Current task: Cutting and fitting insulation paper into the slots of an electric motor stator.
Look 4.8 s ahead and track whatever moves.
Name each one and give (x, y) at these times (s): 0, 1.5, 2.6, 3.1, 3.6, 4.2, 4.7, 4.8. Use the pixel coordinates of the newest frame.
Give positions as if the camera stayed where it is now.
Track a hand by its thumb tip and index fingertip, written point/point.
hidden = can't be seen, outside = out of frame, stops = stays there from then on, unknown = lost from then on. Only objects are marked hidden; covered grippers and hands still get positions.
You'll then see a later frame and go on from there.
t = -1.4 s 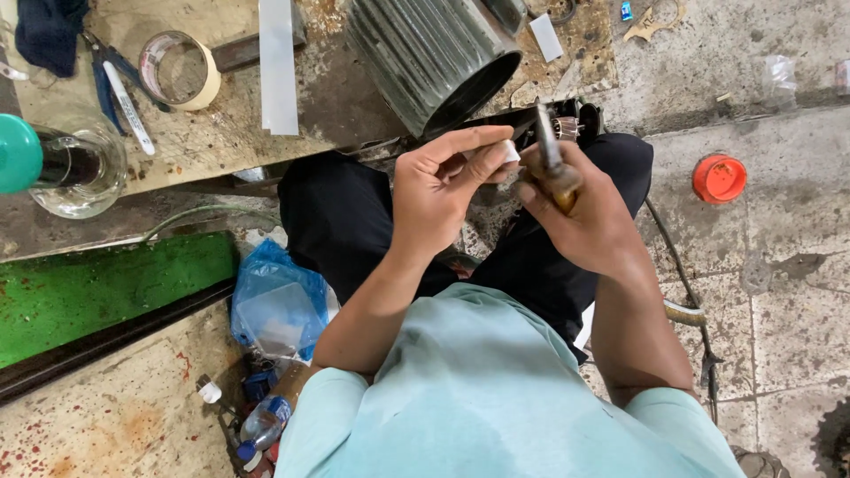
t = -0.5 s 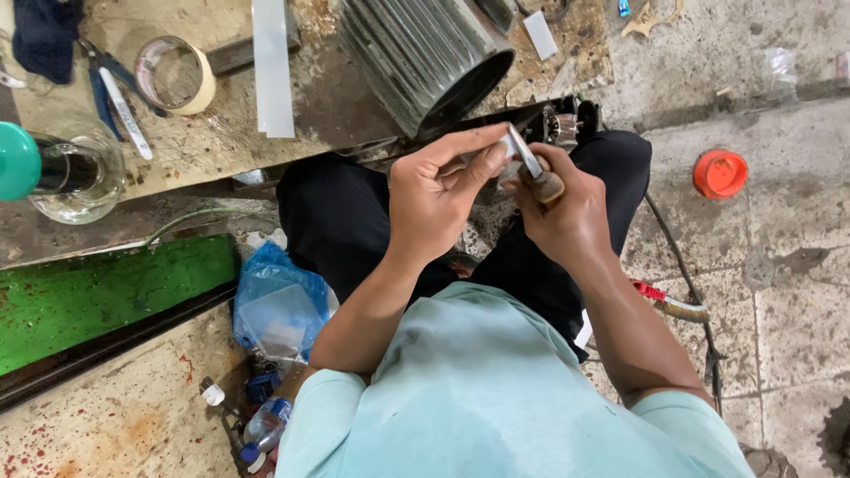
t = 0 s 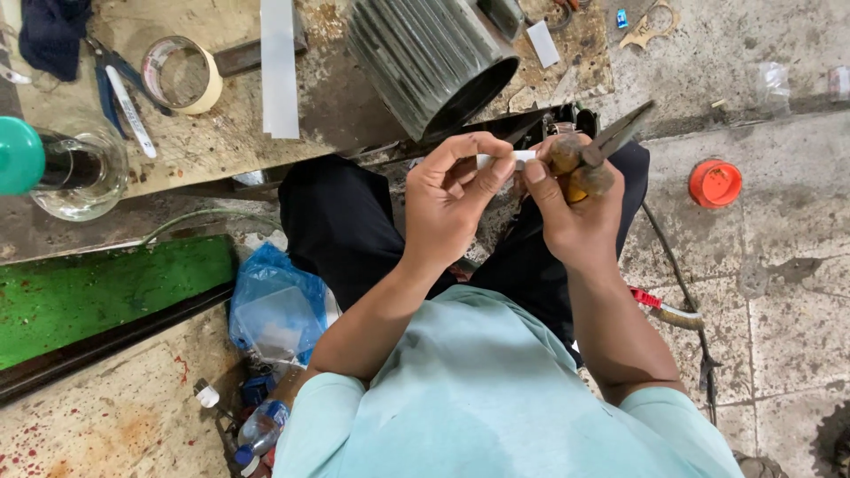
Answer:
small folded white insulation paper: (510, 158) (516, 163) hidden (511, 132) (514, 141) (492, 133) (509, 150) (513, 162)
yellow-handled long-nose pliers: (588, 162) (562, 166) (555, 186) (554, 164) (546, 170) (564, 31) (537, 15) (537, 15)
left hand: (516, 162)/(511, 145) (513, 174)/(521, 151) (528, 147)/(531, 149) (509, 137)/(510, 114) (515, 149)/(515, 128) (483, 149)/(485, 107) (499, 141)/(510, 98) (503, 148)/(515, 105)
right hand: (534, 161)/(536, 162) (515, 148)/(526, 151) (532, 156)/(533, 157) (528, 174)/(512, 141) (511, 186)/(514, 152) (556, 66)/(588, 9) (516, 163)/(515, 140) (508, 159)/(515, 149)

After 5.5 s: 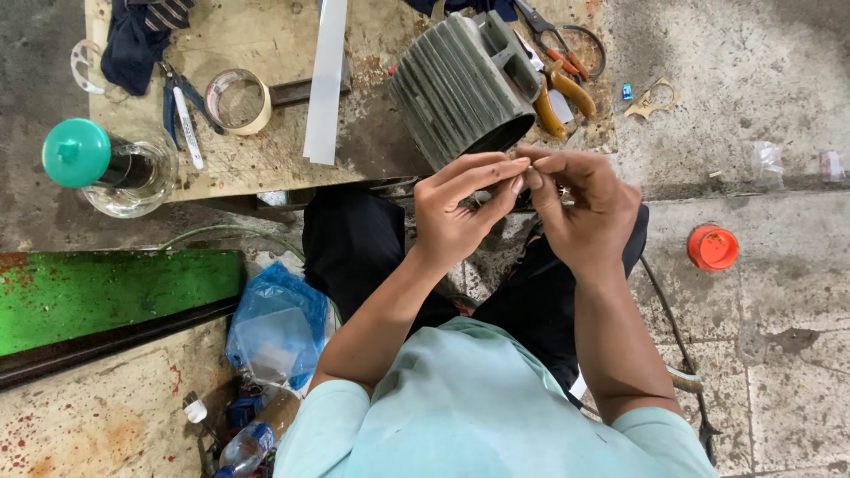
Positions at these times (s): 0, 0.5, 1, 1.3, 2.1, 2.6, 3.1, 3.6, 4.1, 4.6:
small folded white insulation paper: (526, 173) (521, 173) (515, 173) (522, 184) hidden hidden (515, 191) (516, 192) (498, 152) hidden
left hand: (525, 181)/(526, 164) (519, 188)/(537, 180) (511, 180)/(509, 148) (523, 186)/(508, 189) (524, 185)/(519, 168) (521, 188)/(537, 175) (508, 191)/(505, 178) (510, 200)/(507, 181) (473, 169)/(398, 90) (467, 167)/(401, 76)
right hand: (535, 168)/(546, 164) (543, 175)/(537, 168) (523, 184)/(541, 142) (544, 179)/(539, 175) (529, 179)/(528, 168) (539, 180)/(521, 173) (523, 185)/(522, 180) (506, 205)/(519, 176) (500, 163)/(508, 152) (499, 143)/(493, 134)

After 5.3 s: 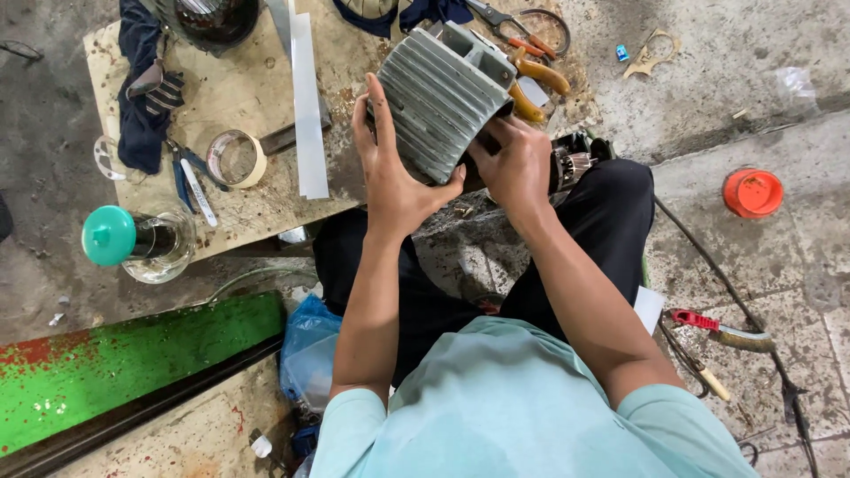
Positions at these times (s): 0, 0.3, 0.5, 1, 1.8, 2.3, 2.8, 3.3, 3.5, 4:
grey finned motor stator: (444, 101) (446, 101) (448, 100) (445, 100) (425, 95) (421, 98) (418, 102) (414, 112) (420, 112) (444, 208)
left hand: (462, 172)/(371, 86) (461, 169)/(373, 85) (462, 169)/(376, 87) (458, 168)/(373, 82) (439, 157)/(349, 72) (433, 161)/(348, 76) (433, 168)/(343, 83) (417, 179)/(347, 93) (418, 176)/(357, 100) (436, 214)/(414, 164)
right hand: (470, 140)/(474, 115) (468, 147)/(474, 121) (480, 154)/(485, 128) (476, 147)/(469, 132) (456, 134)/(458, 125) (456, 155)/(457, 127) (460, 184)/(462, 146) (489, 159)/(513, 140) (490, 164)/(521, 127) (485, 214)/(499, 129)

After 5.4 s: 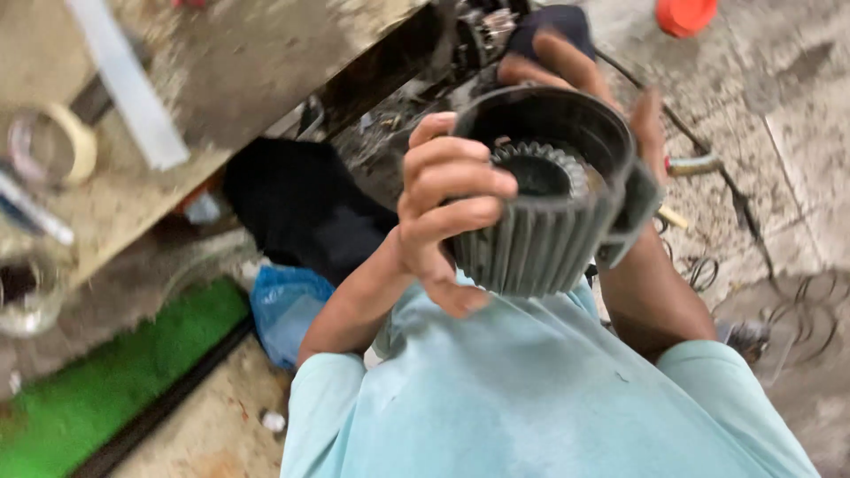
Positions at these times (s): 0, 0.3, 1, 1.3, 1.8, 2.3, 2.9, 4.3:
grey finned motor stator: (542, 193) (708, 312) (759, 349) (751, 392) (683, 339) (667, 332) (639, 325) (646, 331)
roll of white insulation film: (600, 176) (600, 176) (600, 176) (600, 176) (600, 176) (600, 176) (600, 176) (634, 232)
left hand: (485, 290)/(498, 213) (566, 366)/(613, 193) (663, 299)/(673, 267) (737, 391)/(727, 328) (678, 322)/(662, 293) (682, 317)/(643, 291) (655, 320)/(621, 297) (670, 273)/(681, 253)
right hand: (660, 101)/(552, 48) (823, 377)/(734, 257) (699, 351)/(776, 360) (725, 388)/(745, 398) (628, 319)/(685, 351) (620, 319)/(669, 335) (583, 314)/(633, 328) (597, 293)/(613, 290)

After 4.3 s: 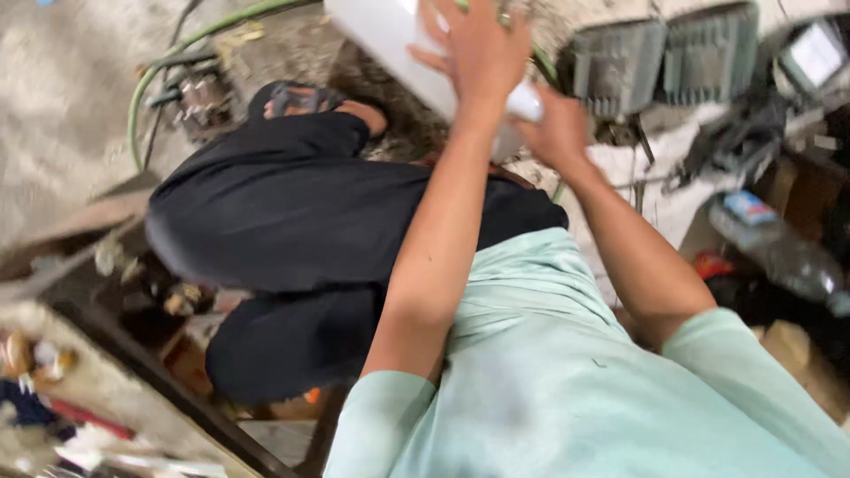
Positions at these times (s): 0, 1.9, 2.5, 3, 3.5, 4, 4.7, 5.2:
yellow-handled long-nose pliers: (29, 356) (29, 356) (29, 356) (29, 356) (29, 356) (29, 356) (66, 354) (19, 347)
roll of white insulation film: (432, 56) outside outside (58, 413) outside (162, 459) outside (173, 469)
orange-handled scissors: hidden outside outside outside outside outside outside (32, 417)
red utility knife: (88, 418) (88, 418) (88, 418) (88, 418) (88, 418) (264, 445) outside (284, 450)
right hand: (514, 122)/(527, 91) outside outside (115, 438)/outside outside (26, 428)/outside (84, 328)/(14, 375) (46, 340)/outside

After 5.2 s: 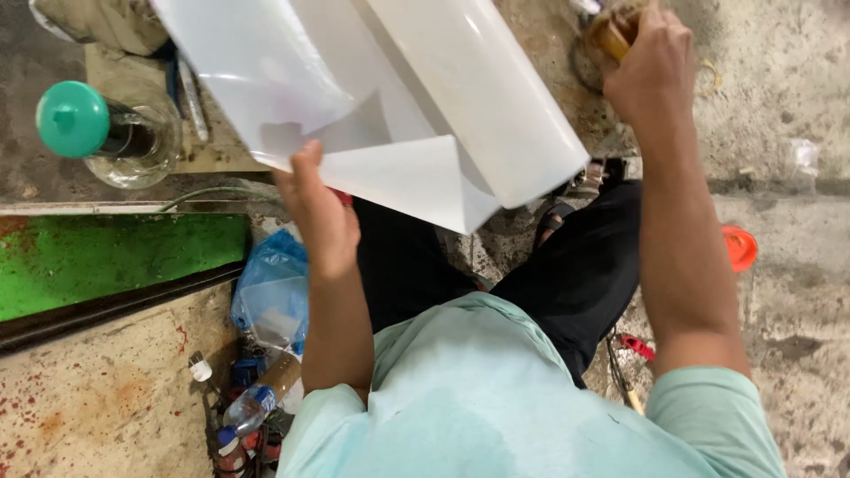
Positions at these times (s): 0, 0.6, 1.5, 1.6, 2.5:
yellow-handled long-nose pliers: (611, 29) (569, 34) (490, 43) (530, 34) (534, 49)
roll of white insulation film: (412, 100) (471, 111) (527, 120) (535, 116) (553, 110)
orange-handled scissors: (594, 56) (487, 61) (303, 69) stops
red utility knife: (341, 197) (366, 98) (384, 64) (395, 60) hidden
left hand: (317, 151)/(294, 126) (393, 129)/(354, 81) (404, 100)/(367, 39) (412, 90)/(380, 30) (418, 64)/(431, 34)
right hand: (600, 55)/(633, 24) outside (513, 59)/(521, 31) (547, 48)/(562, 12) (530, 57)/(539, 64)

